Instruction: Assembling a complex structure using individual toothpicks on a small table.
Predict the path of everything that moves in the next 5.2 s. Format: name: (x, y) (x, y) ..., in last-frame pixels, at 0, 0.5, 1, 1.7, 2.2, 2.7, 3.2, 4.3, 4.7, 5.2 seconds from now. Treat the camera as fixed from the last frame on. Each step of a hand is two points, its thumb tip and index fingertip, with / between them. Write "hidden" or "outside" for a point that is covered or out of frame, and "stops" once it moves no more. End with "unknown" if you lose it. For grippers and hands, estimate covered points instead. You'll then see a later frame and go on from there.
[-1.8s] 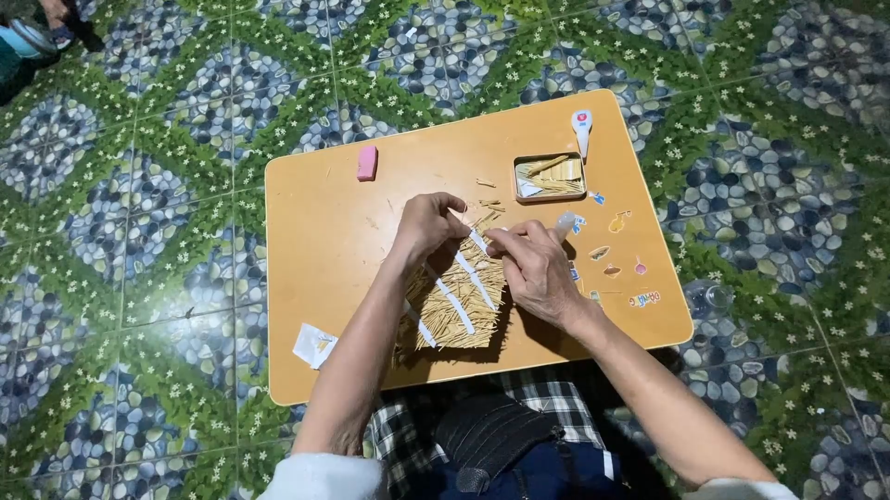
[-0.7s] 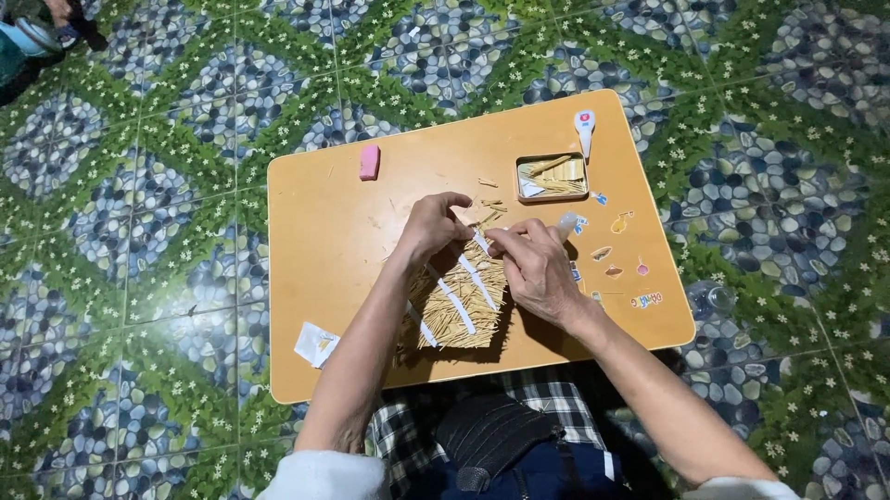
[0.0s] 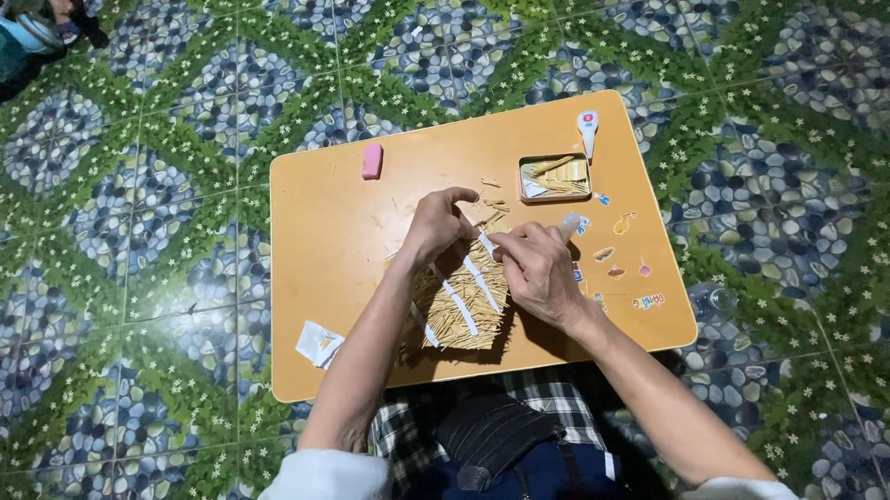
right hand: (509, 251)/(489, 241) (524, 251)/(506, 226) (517, 259)/(493, 211) (516, 258)/(492, 223) (510, 255)/(487, 224) (510, 254)/(487, 225) (507, 253)/(486, 226) (507, 250)/(490, 226) (507, 253)/(491, 231) (514, 247)/(501, 228)

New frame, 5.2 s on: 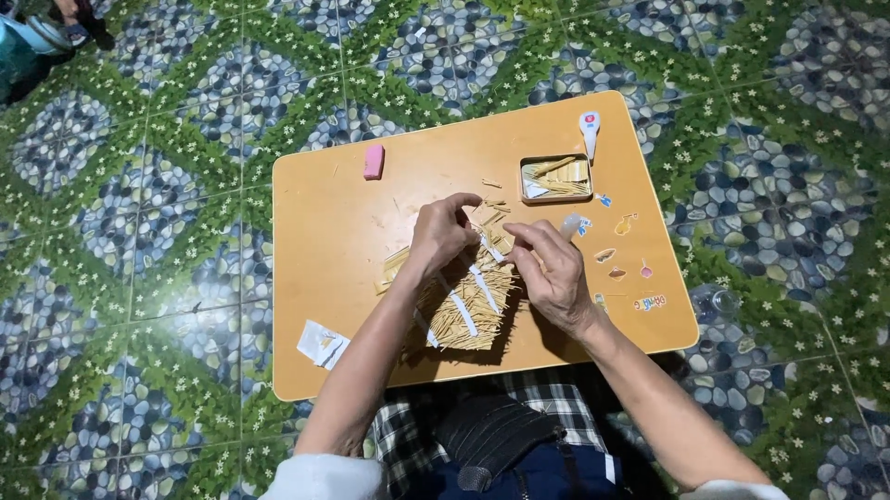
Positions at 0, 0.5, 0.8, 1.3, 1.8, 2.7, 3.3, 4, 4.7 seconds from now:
wooden toothpick: hidden hidden hidden hidden hidden hidden (476, 239) (499, 365) (505, 372)
left hand: (476, 240)/(480, 206) (482, 243)/(480, 205) (480, 238)/(474, 205) (472, 237)/(467, 199) (470, 232)/(467, 197) (454, 234)/(460, 203) (475, 269)/(475, 240) (495, 372)/(493, 380) (500, 377)/(504, 386)
right hand: (516, 246)/(503, 228) (505, 246)/(489, 224) (502, 244)/(487, 222) (485, 226)/(469, 208) (479, 225)/(482, 227) (489, 223)/(494, 222) (484, 236)/(487, 237) (511, 368)/(510, 364) (519, 375)/(518, 371)

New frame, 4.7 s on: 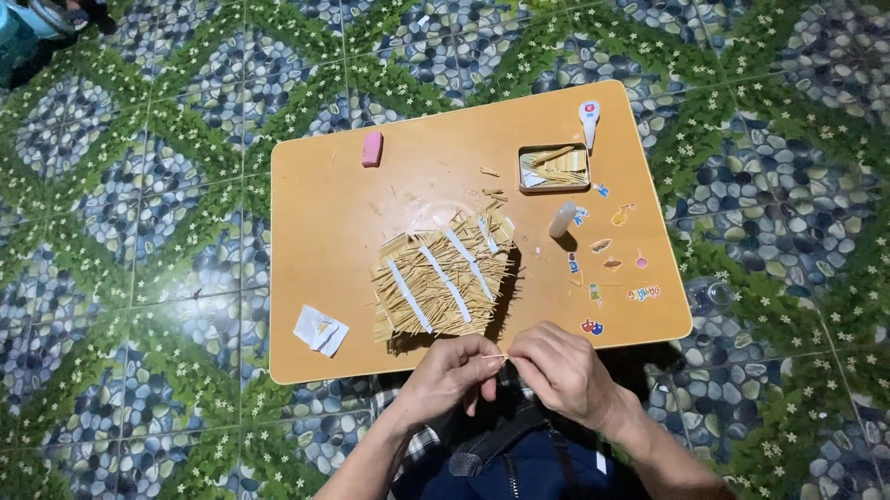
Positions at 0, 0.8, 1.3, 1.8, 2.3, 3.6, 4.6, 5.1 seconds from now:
wooden toothpick: (502, 357) (490, 340) (486, 323) (488, 316) (492, 316) (504, 227) (476, 215) (484, 214)
left hand: (497, 362)/(502, 370) (488, 344)/(499, 348) (486, 331)/(496, 325) (485, 324)/(483, 319) (488, 326)/(486, 327) (444, 247)/(447, 230) (457, 233)/(460, 226) (467, 232)/(468, 223)
right hand: (516, 360)/(515, 356) (509, 340)/(505, 339) (500, 323)/(498, 323) (500, 327)/(499, 329) (500, 335)/(495, 338) (516, 226)/(520, 238) (488, 216)/(494, 221) (495, 218)/(498, 222)

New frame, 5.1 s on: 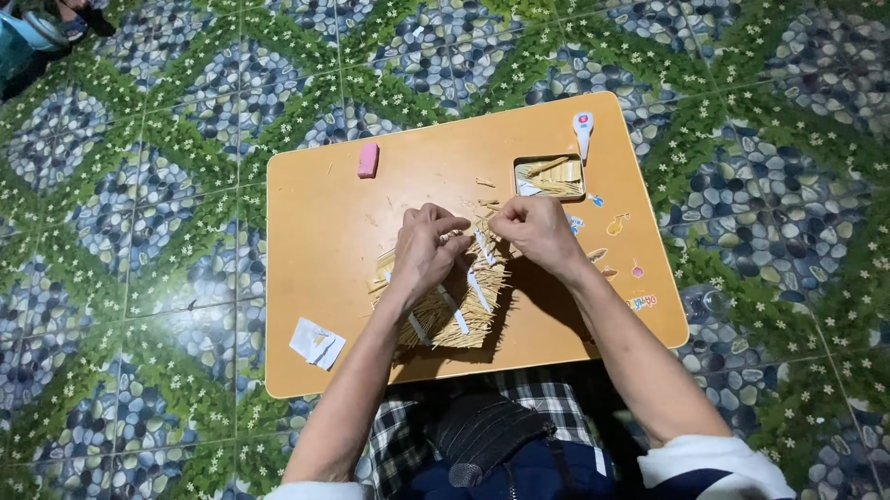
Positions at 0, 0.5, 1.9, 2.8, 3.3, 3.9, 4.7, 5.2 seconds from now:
wooden toothpick: (484, 224) (488, 234) (492, 236) (505, 242) (496, 241) (488, 241) (478, 226) (489, 216)
left hand: (468, 241)/(468, 232) (477, 247)/(476, 250) (470, 225)/(477, 226) (473, 236)/(471, 233) stops
right hand: (495, 228)/(498, 231) (501, 230)/(499, 239) (506, 230)/(503, 234) (519, 238)/(522, 242) (509, 240)/(509, 240) (502, 242)/(497, 246) (484, 223)/(482, 217) (501, 223)/(502, 229)

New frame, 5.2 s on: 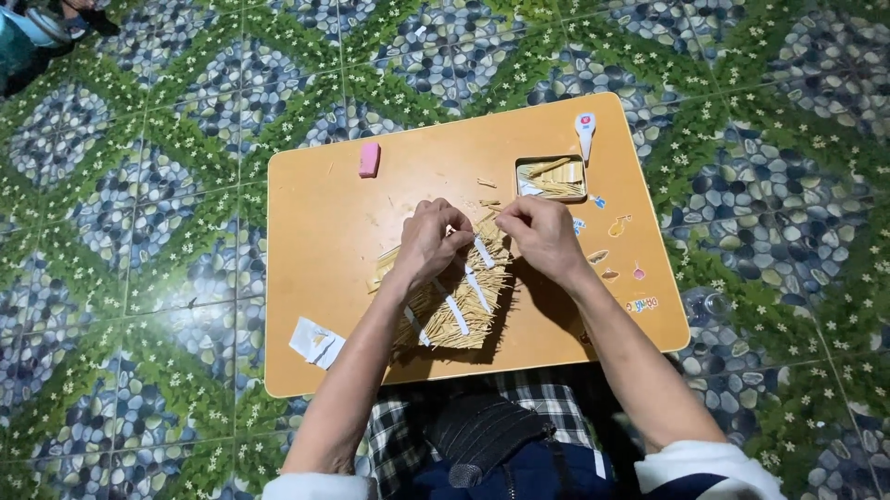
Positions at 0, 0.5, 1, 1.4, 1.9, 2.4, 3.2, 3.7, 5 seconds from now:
left hand: (470, 238)/(467, 238) (472, 238)/(468, 237) (471, 243)/(465, 228) (472, 241)/(466, 240) (473, 242)/(469, 240) (473, 239)/(469, 237) (476, 242)/(467, 231) (448, 239)/(466, 219) (477, 251)/(481, 216)
right hand: (501, 224)/(503, 229) (508, 226)/(505, 229) (508, 223)/(505, 224) (511, 223)/(508, 221) (510, 217)/(508, 212) (497, 228)/(499, 223) (488, 260)/(474, 221) (493, 249)/(476, 220) (502, 261)/(491, 242)

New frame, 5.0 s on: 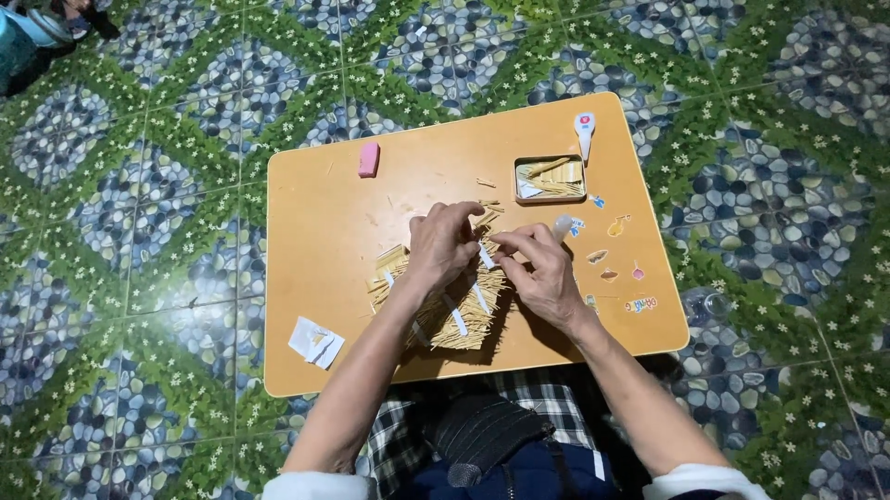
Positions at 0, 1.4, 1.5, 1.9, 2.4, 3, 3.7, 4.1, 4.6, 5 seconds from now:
white paper sheet: (316, 342) (316, 342) (316, 342) (316, 342) (316, 342) (322, 332) (393, 337) (378, 324) (331, 313) (326, 323)
small white paper scrap: hidden hidden hidden hidden hidden (342, 326) (412, 347) (395, 346) (429, 331) (429, 339)
left hand: (477, 249)/(481, 213) (428, 234)/(445, 225) (421, 244)/(434, 230) (351, 356)/(357, 337) (321, 337)/(299, 317) (310, 349)/(309, 339) (395, 372)/(384, 352) (372, 357)/(364, 336) (327, 336)/(315, 329) (409, 361)/(415, 343)
right hand: (501, 258)/(490, 240) (524, 254)/(498, 243) (529, 262)/(504, 251) (572, 318)/(552, 301) (550, 339)/(542, 323) (480, 373)/(471, 361) (421, 357)/(414, 340) (402, 344)/(400, 342) (441, 338)/(440, 332) (445, 354)/(443, 349)

